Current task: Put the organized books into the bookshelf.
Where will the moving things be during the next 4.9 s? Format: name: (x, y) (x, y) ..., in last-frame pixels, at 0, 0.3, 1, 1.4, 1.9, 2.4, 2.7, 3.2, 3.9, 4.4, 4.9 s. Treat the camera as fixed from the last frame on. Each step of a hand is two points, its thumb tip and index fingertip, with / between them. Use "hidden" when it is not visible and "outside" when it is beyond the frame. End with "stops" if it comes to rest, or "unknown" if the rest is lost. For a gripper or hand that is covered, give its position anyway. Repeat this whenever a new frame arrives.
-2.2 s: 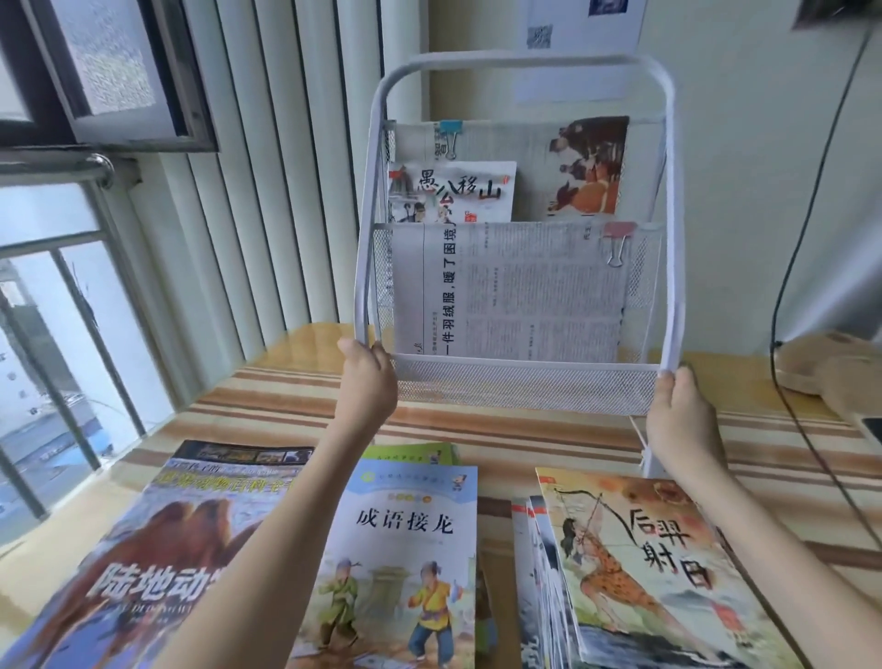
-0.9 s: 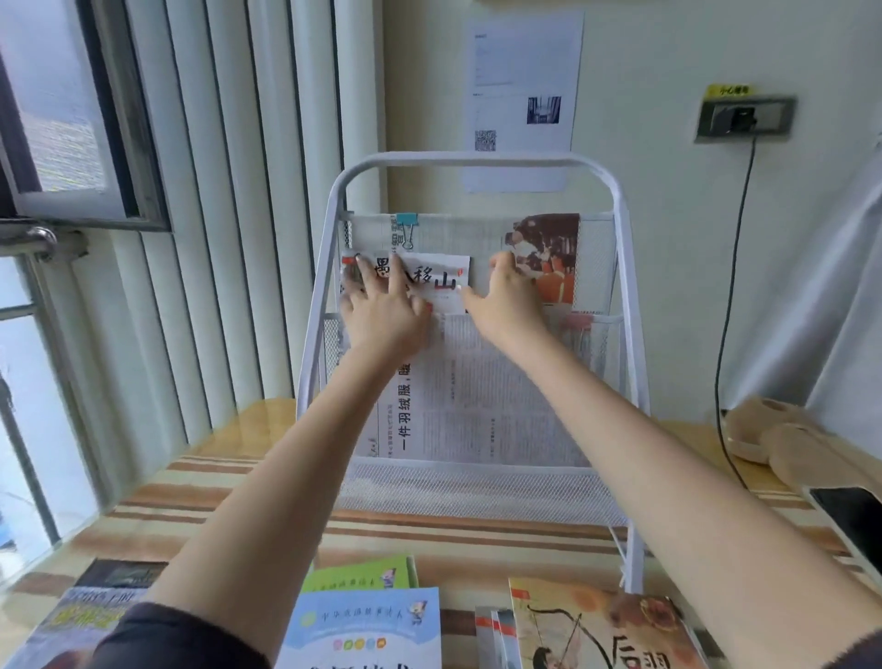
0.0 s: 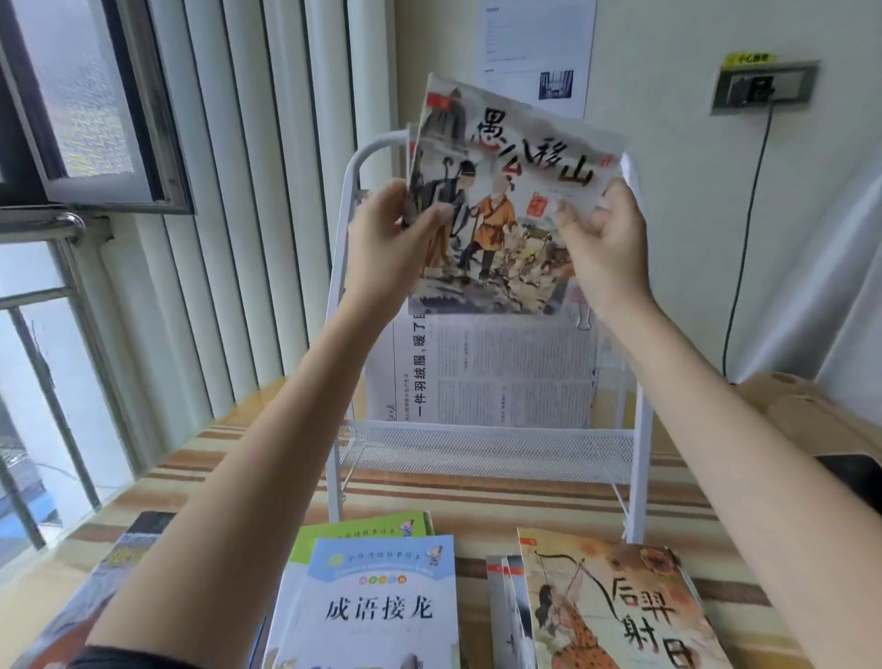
white 愚公移山 picture books: (504, 204) (554, 431) (627, 639) (652, 623) (690, 550) (691, 602) (600, 355) (449, 249) (445, 268) (444, 268) (424, 273)
book stack with orange 后羿射日 cover: (620, 621) (620, 621) (620, 621) outside (551, 447) (544, 495) (462, 291) hidden hidden hidden hidden
left hand: (451, 206)/(429, 220) (496, 414)/(496, 396) (556, 590)/(543, 567) (589, 579)/(535, 502) (619, 541)/(597, 528) (633, 566)/(605, 539) (538, 339)/(512, 303) (418, 251)/(390, 217) (395, 233)/(391, 215) (456, 246)/(448, 215) (502, 382)/(474, 317)
right hand: (554, 200)/(573, 194) (602, 409)/(614, 377) (664, 615)/(679, 613) (704, 599)/(732, 574) (733, 541)/(753, 498) (729, 566)/(753, 525) (635, 337)/(664, 295) (462, 238)/(508, 196) (473, 274)/(490, 281) (442, 295)/(477, 303) (598, 421)/(596, 395)

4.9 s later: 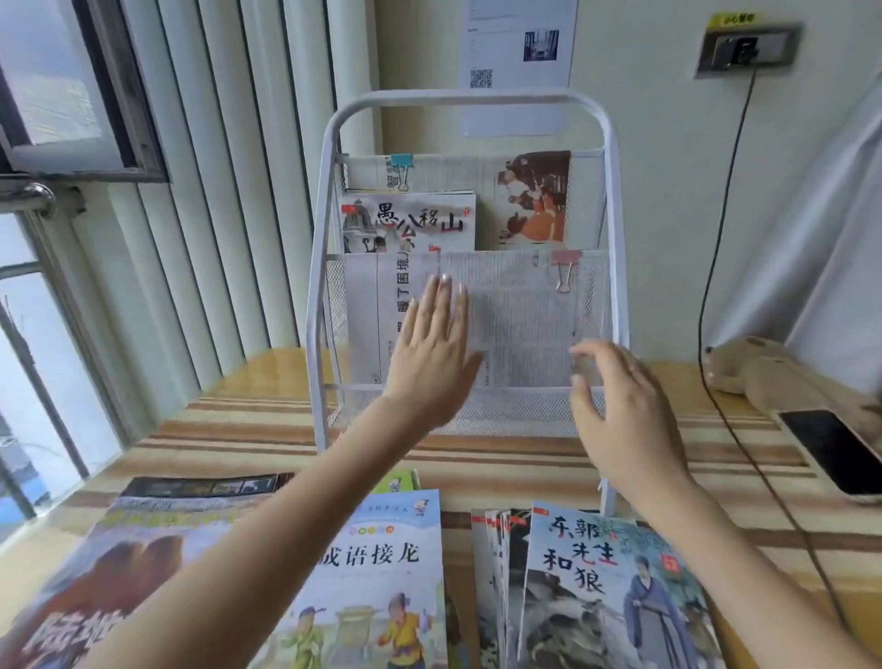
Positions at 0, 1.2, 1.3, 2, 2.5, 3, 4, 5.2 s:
book stack with blue 东郭先生和狼 cover: (606, 593) (589, 636) (599, 648) (580, 534) (516, 123) (534, 222) (539, 233) (537, 241)
left hand: (484, 344)/(456, 282) (559, 569)/(537, 539) (568, 582)/(548, 537) (557, 528)/(537, 480) (498, 122)/(476, 91) (505, 196)/(466, 139) (517, 222)/(514, 177) (574, 208)/(598, 170)
right hand: (575, 378)/(573, 354) (612, 607)/(657, 542) (634, 592)/(685, 535) (637, 533)/(631, 499) (562, 118)/(593, 88) (569, 214)/(605, 182) (609, 256)/(584, 281) (604, 217)/(626, 183)

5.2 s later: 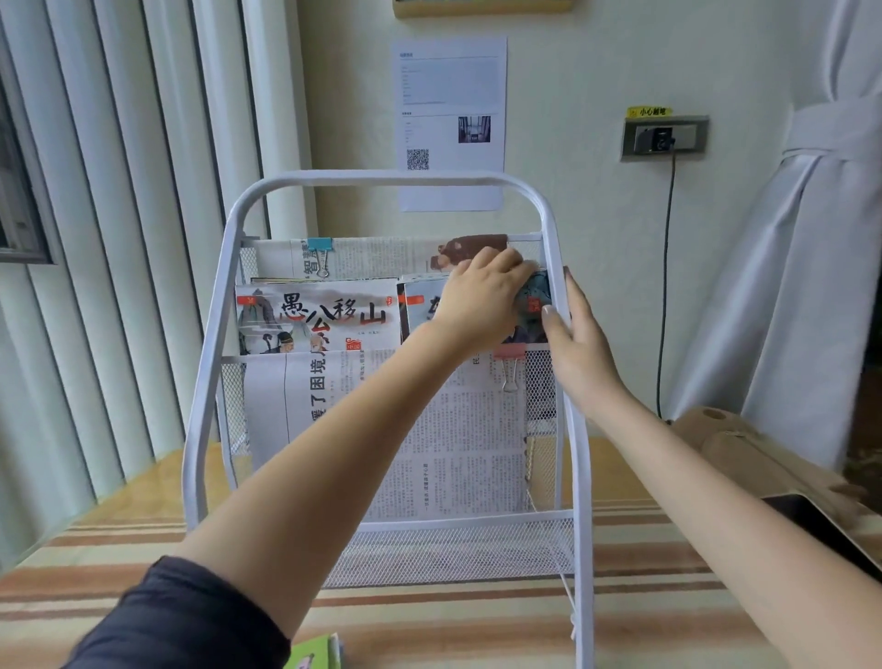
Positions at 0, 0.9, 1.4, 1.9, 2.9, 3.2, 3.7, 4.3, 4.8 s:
book stack with light blue 成语接龙 cover: (314, 654) (314, 654) (314, 654) outside outside outside outside (286, 440) (255, 501)
left hand: (514, 292)/(535, 252) (447, 333)/(423, 285) (322, 494)/(313, 418) outside outside outside outside (287, 433)/(240, 364) (254, 427)/(197, 345)
right hand: (546, 304)/(566, 265) (548, 346)/(580, 288) (379, 645)/(378, 561) outside outside outside outside (342, 410)/(360, 372) (329, 479)/(388, 429)

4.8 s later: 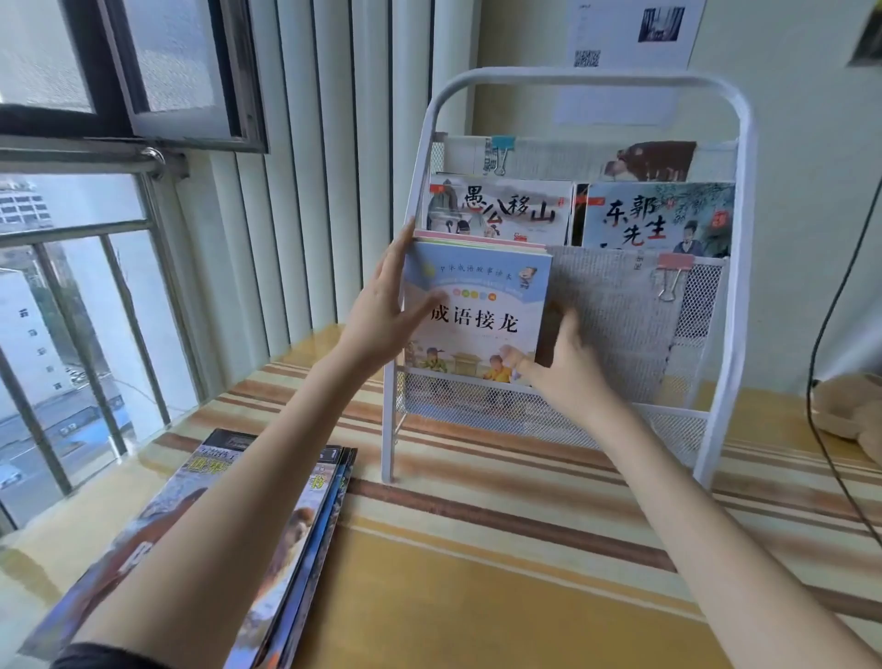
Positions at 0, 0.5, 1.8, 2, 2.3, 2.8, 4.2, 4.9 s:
animal book stack with camel cover: (207, 552) (207, 552) (475, 357) (694, 239) (666, 282) (644, 284) (640, 336) (639, 339)
left hand: (446, 291)/(409, 219) (249, 414)/(217, 412) (399, 354)/(367, 310) (611, 239)/(560, 197) (626, 269)/(565, 202) (606, 280)/(540, 230) (587, 198)/(568, 182) (593, 246)/(614, 224)
right hand: (498, 344)/(541, 319) (367, 536)/(388, 467) (538, 365)/(546, 373) (714, 240)/(729, 245) (695, 291)/(731, 279) (669, 279)/(706, 241) (695, 195)/(679, 183) (664, 244)/(664, 206)

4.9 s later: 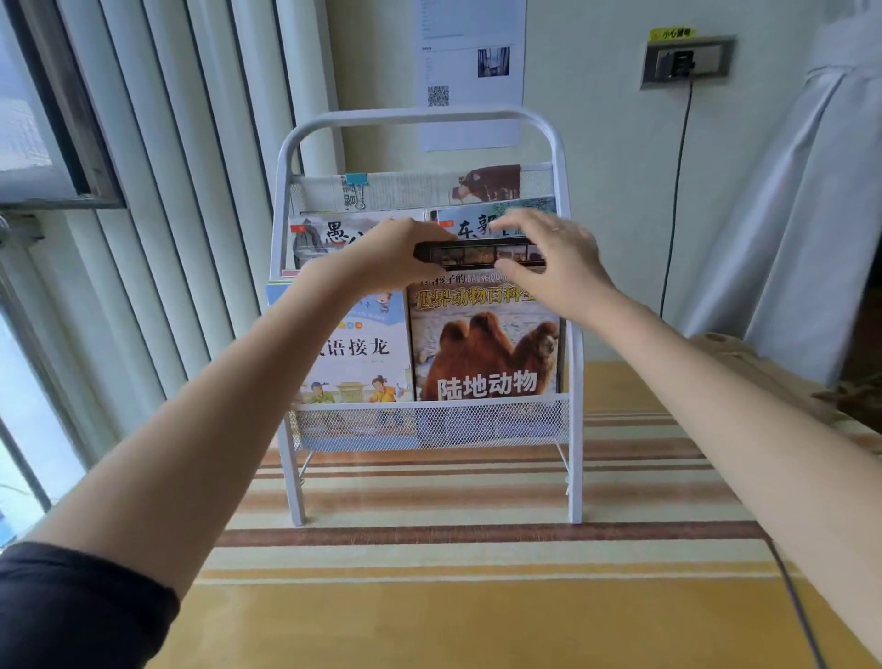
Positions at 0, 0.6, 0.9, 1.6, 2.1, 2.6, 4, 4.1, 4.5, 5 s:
white 愚公移山 picture books: (338, 241) (338, 241) (338, 241) (338, 241) (338, 241) (338, 241) (345, 246) (346, 245) (375, 248) (356, 249)
left hand: (442, 265)/(460, 243) (465, 294)/(442, 235) (466, 297)/(442, 241) (467, 262)/(441, 248) (469, 258)/(441, 252) (425, 248)/(416, 263) (406, 223)/(432, 218) (404, 214)/(423, 205) (344, 208)/(360, 199) (296, 223)/(311, 208)
right hand: (498, 256)/(494, 223) (540, 368)/(559, 365) (552, 379)/(561, 364) (563, 395)/(553, 378) (565, 393)/(548, 387) (514, 246)/(513, 202) (442, 208)/(441, 200) (442, 208)/(429, 192) (430, 206)/(425, 206) (408, 216)/(377, 208)

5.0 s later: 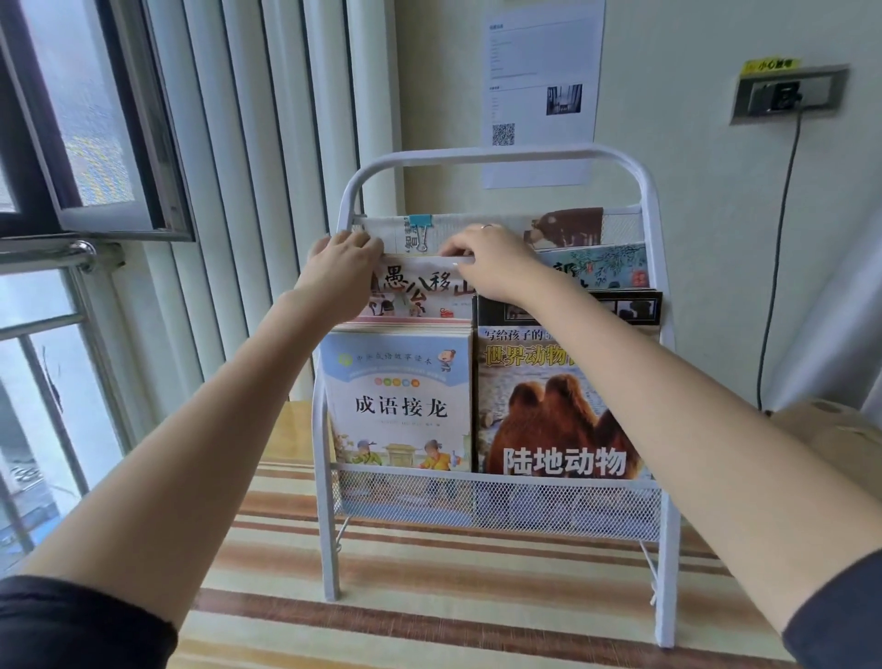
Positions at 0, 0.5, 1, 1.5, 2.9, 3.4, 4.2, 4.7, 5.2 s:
book stack with blue 东郭先生和狼 cover: (586, 272) (586, 272) (586, 272) (568, 270) (588, 271) (572, 272) stops
left hand: (353, 265)/(370, 249) (359, 314)/(376, 322) (388, 305)/(379, 331) (383, 307)/(375, 343) (378, 308)/(373, 335) (379, 307)/(372, 335) (377, 305)/(374, 331) (429, 359)/(412, 312) (407, 357)/(365, 280)
right hand: (473, 260)/(439, 251) (383, 331)/(402, 298) (365, 335)/(403, 315) (496, 283)/(498, 255) (708, 212)/(710, 232) (686, 238)/(650, 278) (448, 260)/(461, 253) (476, 285)/(467, 282) (438, 348)/(450, 299)

